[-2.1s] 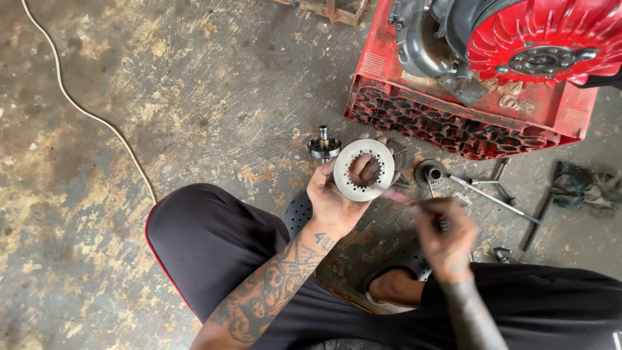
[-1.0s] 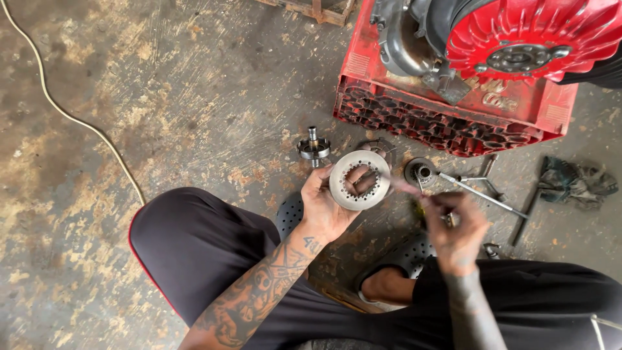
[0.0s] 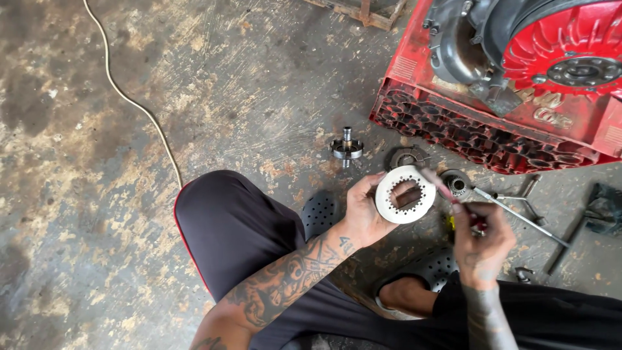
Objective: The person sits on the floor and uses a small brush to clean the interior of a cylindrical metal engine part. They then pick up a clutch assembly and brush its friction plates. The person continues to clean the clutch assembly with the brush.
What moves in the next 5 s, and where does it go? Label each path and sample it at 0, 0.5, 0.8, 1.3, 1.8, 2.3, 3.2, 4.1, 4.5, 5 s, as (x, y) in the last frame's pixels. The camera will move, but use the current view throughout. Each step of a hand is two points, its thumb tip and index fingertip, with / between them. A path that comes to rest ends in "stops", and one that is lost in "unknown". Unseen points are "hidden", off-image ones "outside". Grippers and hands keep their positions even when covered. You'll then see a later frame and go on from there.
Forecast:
round toothed metal clutch plate: (405, 194) (405, 197) (400, 197) (399, 198) (417, 197) (401, 176) (390, 164) (422, 134) (411, 132) (398, 140)
small pink-handled brush: (450, 196) (446, 195) (434, 199) (428, 202) (436, 218) (436, 235) (428, 219) (472, 184) (432, 184) (470, 169)
left hand: (381, 177)/(407, 174) (385, 173)/(409, 176) (382, 172)/(410, 173) (383, 171)/(417, 169) (395, 164)/(438, 163) (352, 150)/(410, 114) (345, 155)/(376, 104) (377, 113)/(426, 79) (369, 112)/(423, 88) (361, 117)/(418, 102)
right hand: (456, 206)/(468, 209) (446, 205)/(455, 206) (437, 208)/(445, 210) (434, 217)/(439, 213) (440, 234)/(449, 228) (443, 249)/(449, 249) (435, 247)/(443, 243) (482, 197)/(486, 198) (442, 202)/(450, 193) (478, 189)/(493, 180)

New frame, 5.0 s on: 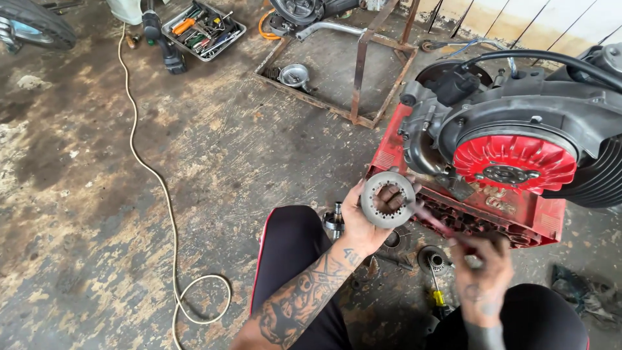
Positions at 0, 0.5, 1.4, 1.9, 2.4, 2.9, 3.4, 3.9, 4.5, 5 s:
round toothed metal clutch plate: (388, 199) (386, 207) (397, 216) (404, 219) (406, 219) (409, 222) (411, 226) (413, 232) (418, 238) (420, 243)
small pink-handled brush: (442, 228) (437, 242) (438, 247) (417, 259) (471, 246) (457, 251) (445, 250) (454, 246) (449, 244) (425, 249)
left hand: (362, 180)/(401, 174) (360, 186)/(397, 181) (372, 195)/(410, 190) (380, 194)/(419, 191) (381, 196)/(422, 197) (385, 197)/(425, 199) (389, 199)/(428, 201) (391, 203)/(435, 208) (399, 211)/(436, 211) (404, 213)/(442, 216)
right hand: (450, 245)/(460, 238) (438, 252)/(445, 243) (441, 260)/(451, 255) (427, 270)/(431, 262) (475, 263)/(486, 256) (466, 264)/(472, 259) (452, 267)/(460, 261) (461, 261)/(471, 258) (457, 261)/(463, 254) (436, 266)/(443, 258)

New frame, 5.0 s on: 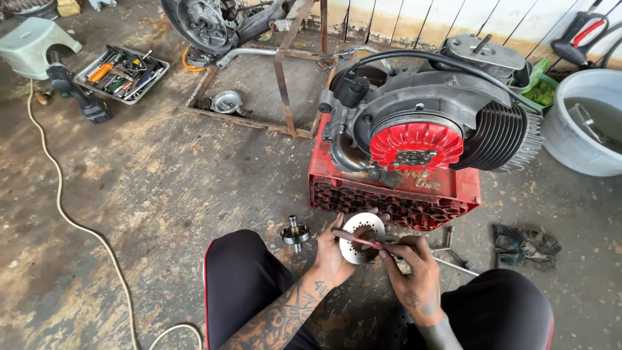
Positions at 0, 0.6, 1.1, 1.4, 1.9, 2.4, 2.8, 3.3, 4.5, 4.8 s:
round toothed metal clutch plate: (363, 238) (359, 235) (341, 224) (334, 219) (331, 219) (336, 218) (346, 224) (346, 226) (356, 231) (358, 233)
small pink-handled brush: (369, 243) (366, 247) (354, 252) (359, 252) (355, 257) (389, 244) (369, 253) (401, 241) (395, 241) (392, 239)
left hand: (342, 215)/(375, 209) (336, 218)/(368, 206) (314, 209)/(343, 192) (305, 207)/(333, 190) (301, 206)/(333, 191) (309, 203)/(339, 190) (321, 206)/(354, 199) (320, 207)/(356, 198) (331, 210)/(368, 204) (333, 211)/(371, 206)
right hand: (382, 255)/(386, 246) (379, 261)/(380, 252) (366, 266)/(366, 258) (369, 264)/(369, 257) (366, 269)/(366, 263) (391, 254)/(397, 244) (382, 262)/(383, 251) (410, 251)/(415, 243) (409, 248)/(413, 240) (407, 248)/(412, 239)

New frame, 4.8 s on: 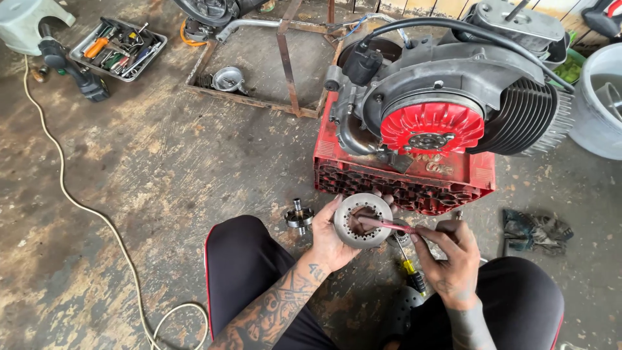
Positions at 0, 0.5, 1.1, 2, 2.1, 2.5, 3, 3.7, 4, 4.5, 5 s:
round toothed metal clutch plate: (363, 221) (367, 225) (373, 230) (366, 230) (365, 228) (361, 222) (342, 210) (343, 209) (349, 212) (358, 215) (363, 218)
small pink-handled brush: (398, 227) (401, 225) (407, 223) (389, 228) (373, 236) (375, 238) (370, 243) (402, 224) (407, 224) (416, 217) (421, 217)
left hand: (338, 197)/(378, 193) (341, 201)/(383, 199) (351, 206)/(386, 207) (348, 205)/(382, 200) (346, 203)/(380, 197) (339, 198)/(372, 193) (316, 193)/(344, 180) (318, 195)/(348, 184) (323, 196)/(354, 185) (332, 198)/(366, 191) (337, 202)/(368, 197)
right hand: (414, 237)/(419, 228) (416, 234)/(422, 226) (418, 234)/(424, 225) (402, 240)/(406, 229) (387, 247)/(391, 237) (385, 248)/(388, 239) (382, 252)/(385, 245) (408, 240)/(413, 233) (420, 236)/(428, 232) (428, 230)/(435, 222) (431, 230)/(438, 222)

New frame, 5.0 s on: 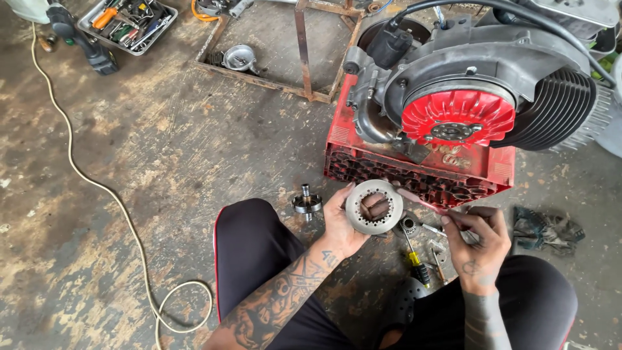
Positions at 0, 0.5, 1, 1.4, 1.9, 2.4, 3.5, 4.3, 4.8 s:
round toothed metal clutch plate: (374, 206) (376, 210) (377, 214) (379, 214) (379, 214) (380, 216) (364, 200) (350, 191) (353, 191)
small pink-handled brush: (435, 208) (430, 208) (420, 207) (405, 210) (418, 206) (400, 215) (380, 224) stops
left hand: (349, 188)/(381, 185) (351, 191)/(379, 189) (355, 192)/(382, 190) (357, 195)/(387, 193) (357, 191)/(395, 191) (357, 196)/(385, 207) (339, 186)/(372, 184) (321, 179)/(352, 171) (324, 178)/(358, 165)
right hand: (445, 222)/(453, 214) (438, 221)/(447, 215) (432, 222)/(440, 215) (414, 222)/(420, 215) (426, 220)/(433, 214) (410, 227)/(418, 222) (391, 238)/(395, 230) stops

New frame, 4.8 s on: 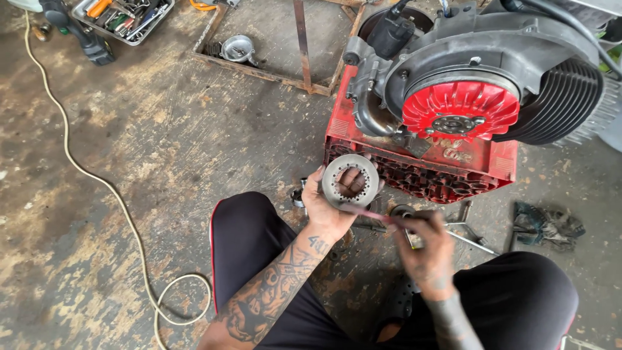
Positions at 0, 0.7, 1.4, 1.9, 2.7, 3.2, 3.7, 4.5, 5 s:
round toothed metal clutch plate: (350, 182) (359, 187) (364, 190) (366, 192) (374, 198) (376, 199) stops
small pink-handled brush: (380, 217) (419, 202) (408, 214) (431, 202) (431, 197) (428, 197) (423, 196) (423, 199) (412, 201)
left hand: (320, 168)/(355, 156) (332, 171)/(368, 163) (337, 174)/(373, 165) (343, 160)/(364, 166) (351, 177)/(369, 177) (353, 181)/(380, 178) (358, 181)/(374, 182) (362, 183)/(377, 177) (362, 180)/(379, 179)
right hand: (393, 229)/(394, 219) (431, 215)/(439, 207) (414, 224)/(420, 217) (438, 210)/(446, 207) (440, 205)/(447, 202) (437, 210)/(444, 203) (435, 205)/(440, 203) (428, 205)/(434, 205) (420, 210)/(426, 208)

